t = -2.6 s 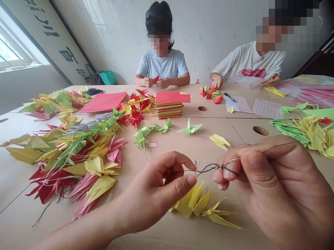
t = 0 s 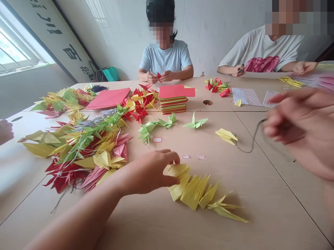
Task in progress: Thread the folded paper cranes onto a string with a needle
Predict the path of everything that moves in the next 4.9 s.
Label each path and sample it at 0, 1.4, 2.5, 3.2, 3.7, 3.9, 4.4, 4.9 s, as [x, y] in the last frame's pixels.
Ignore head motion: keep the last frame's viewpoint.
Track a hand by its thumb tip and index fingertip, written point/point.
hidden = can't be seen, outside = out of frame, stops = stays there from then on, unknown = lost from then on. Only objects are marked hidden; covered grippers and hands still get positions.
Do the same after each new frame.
needle with black thread: [256, 135] [241, 133] hidden [216, 142] [220, 146] [221, 147] [224, 151] [225, 148]
yellow paper crane: [176, 171] [202, 169] [208, 159] [168, 156] [163, 158] [167, 161] [211, 183] [203, 182]
left hand: [181, 180]/[179, 168] [198, 174]/[193, 165] [200, 188]/[192, 163] [175, 151]/[181, 145] [173, 147]/[182, 146] [175, 149]/[185, 151] [198, 174]/[193, 161] [201, 171]/[194, 161]
right hand: [261, 108]/[252, 112] [272, 112]/[274, 98] [209, 149]/[212, 166] [220, 159]/[216, 151] unknown

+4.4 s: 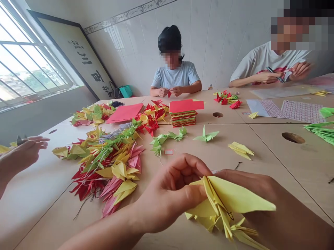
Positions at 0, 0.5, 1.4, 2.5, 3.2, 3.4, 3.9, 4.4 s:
needle with black thread: [237, 167] [237, 165] [218, 203] [214, 194] [212, 194] [213, 195] [219, 197] [214, 201]
yellow paper crane: [224, 198] [217, 196] [203, 180] [204, 172] [203, 172] [206, 173] [205, 181] [202, 179]
left hand: [212, 188]/[207, 176] [214, 185]/[207, 176] [210, 182]/[197, 168] [193, 174]/[196, 171] [193, 177]/[196, 177] [196, 177]/[201, 175] [215, 186]/[206, 173] [208, 187]/[210, 169]
right hand: [212, 192]/[217, 210] [213, 187]/[209, 199] [210, 172]/[208, 173] [224, 174]/[222, 182] [222, 175]/[218, 181] [222, 177]/[220, 186] [226, 169]/[224, 174] [222, 182]/[221, 185]

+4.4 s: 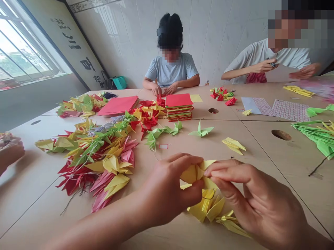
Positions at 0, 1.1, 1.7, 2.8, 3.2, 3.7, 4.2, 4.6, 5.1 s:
needle with black thread: [209, 195] [208, 191] [212, 178] [209, 180] [212, 182] [211, 181] [209, 181] stops
yellow paper crane: [197, 174] [199, 171] [201, 164] [208, 162] [210, 165] [210, 164] [208, 165] [209, 166] [211, 167]
left hand: [202, 181]/[205, 163] [208, 178]/[203, 165] [214, 177]/[202, 163] [208, 165]/[209, 164] [216, 182]/[214, 164] [214, 178]/[212, 162] [213, 177]/[209, 165] [215, 175]/[209, 170] [209, 174]/[209, 163]
right hand: [218, 176]/[216, 179] [212, 163]/[211, 168] [211, 155]/[209, 160] [215, 146]/[215, 157] [214, 149]/[213, 157] [216, 150]/[209, 153] [213, 148]/[208, 156] [212, 151]/[211, 157] [215, 149]/[209, 155]

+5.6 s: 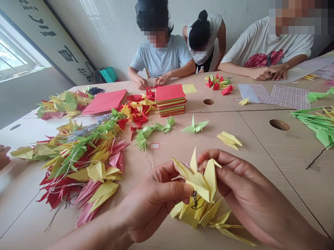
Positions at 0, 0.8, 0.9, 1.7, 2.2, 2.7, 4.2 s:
needle with black thread: [196, 201] [197, 205] [196, 203] [198, 195] [208, 215] [197, 204] [195, 211]
yellow paper crane: [199, 181] [194, 180] [192, 180] [200, 172] [202, 188] [203, 189] [200, 197]
left hand: [198, 191]/[196, 175] [202, 186]/[194, 175] [200, 185]/[193, 175] [197, 185]/[199, 173] [204, 200]/[201, 196] [197, 188]/[195, 193] [194, 189]/[202, 195]
right hand: [207, 162]/[200, 162] [199, 168]/[192, 168] [200, 174]/[194, 174] [210, 154]/[203, 158] [205, 163]/[197, 172] [202, 165]/[196, 175] [208, 189]/[203, 197]

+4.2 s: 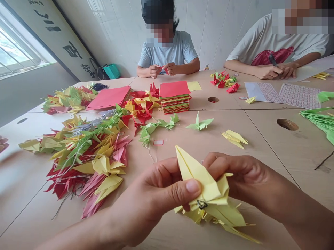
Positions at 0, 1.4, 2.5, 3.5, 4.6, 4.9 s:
needle with black thread: [202, 204] [217, 223] [208, 197] hidden [224, 181] [222, 179]
yellow paper crane: [208, 191] [213, 200] [202, 181] [200, 188] [197, 187] [195, 186]
left hand: [202, 182]/[209, 189] [221, 223]/[216, 213] [209, 195]/[208, 195] [212, 221]/[185, 179] [211, 200]/[197, 180] [213, 206]/[194, 177]
right hand: [215, 183]/[210, 192] [216, 180]/[215, 197] [214, 163]/[211, 170] [228, 169]/[230, 178] [227, 177]/[226, 184] [227, 175]/[228, 187]

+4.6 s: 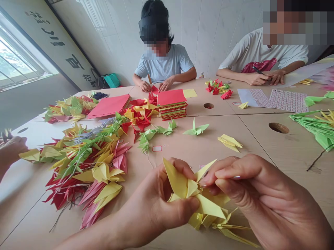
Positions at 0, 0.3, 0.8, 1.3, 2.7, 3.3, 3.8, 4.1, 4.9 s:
needle with black thread: [215, 183] [214, 181] [211, 180] hidden [195, 200] [190, 190] [190, 189] [188, 187] [185, 182]
yellow paper crane: [192, 190] [191, 189] [191, 184] [192, 188] [201, 184] [197, 180] [198, 181] [197, 178] [191, 173]
left hand: [205, 202]/[193, 183] [208, 208]/[190, 180] [204, 192]/[193, 177] [210, 209]/[194, 181] [199, 184]/[198, 187] [190, 174]/[196, 180] [190, 175]/[194, 186] [189, 174]/[195, 184] [185, 168]/[186, 168]
right hand: [218, 179]/[217, 186] [218, 177]/[218, 188] [209, 180]/[210, 182] [207, 181]/[206, 189] [206, 162]/[203, 164] [208, 170]/[205, 173] [206, 175]/[203, 183] [203, 177]/[208, 179] [205, 176]/[207, 187]

